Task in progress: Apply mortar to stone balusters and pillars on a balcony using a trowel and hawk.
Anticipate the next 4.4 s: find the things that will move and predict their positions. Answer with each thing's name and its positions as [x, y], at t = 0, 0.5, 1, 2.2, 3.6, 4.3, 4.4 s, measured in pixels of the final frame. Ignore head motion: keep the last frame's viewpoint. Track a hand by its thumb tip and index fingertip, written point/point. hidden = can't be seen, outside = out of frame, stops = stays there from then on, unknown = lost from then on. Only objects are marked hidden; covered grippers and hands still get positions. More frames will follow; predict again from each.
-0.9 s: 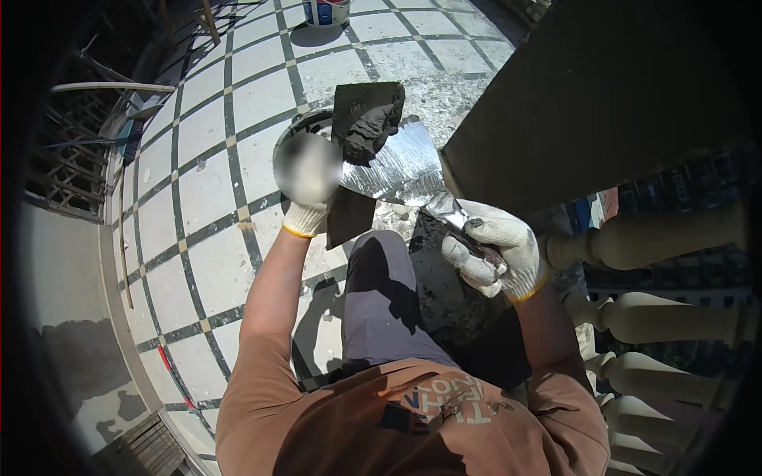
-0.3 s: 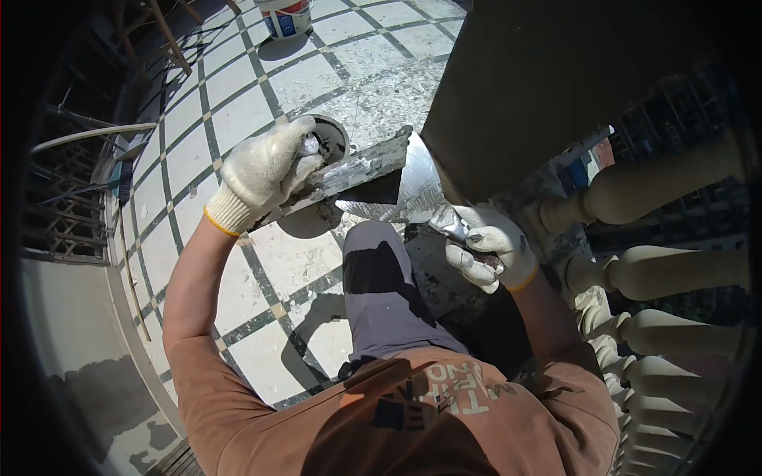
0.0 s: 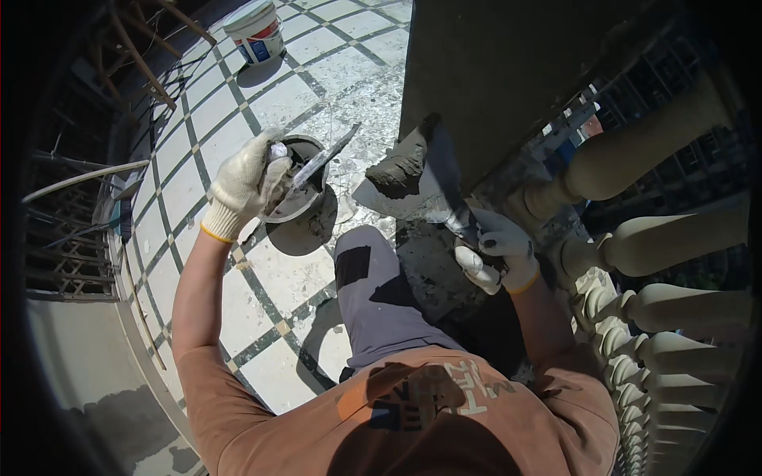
rectangular steel plastering trowel: [307, 173] [331, 173] [343, 230] [357, 171] [349, 163] [355, 164] [341, 168]
wide triangular putty knife: [423, 188] [474, 199] [543, 193] [568, 113] [576, 101] [561, 128] [558, 128]
left hand: [291, 166]/[286, 134] [323, 167]/[324, 145] [336, 209]/[351, 199] [362, 168]/[375, 174] [351, 153]/[374, 172] [355, 154]/[372, 169] [336, 151]/[360, 171]
right hand: [486, 241]/[446, 237] [518, 263]/[489, 245] [545, 257]/[538, 234] [548, 141]/[546, 132] [563, 120]/[564, 110] [537, 152]/[550, 139] [538, 147]/[550, 138]

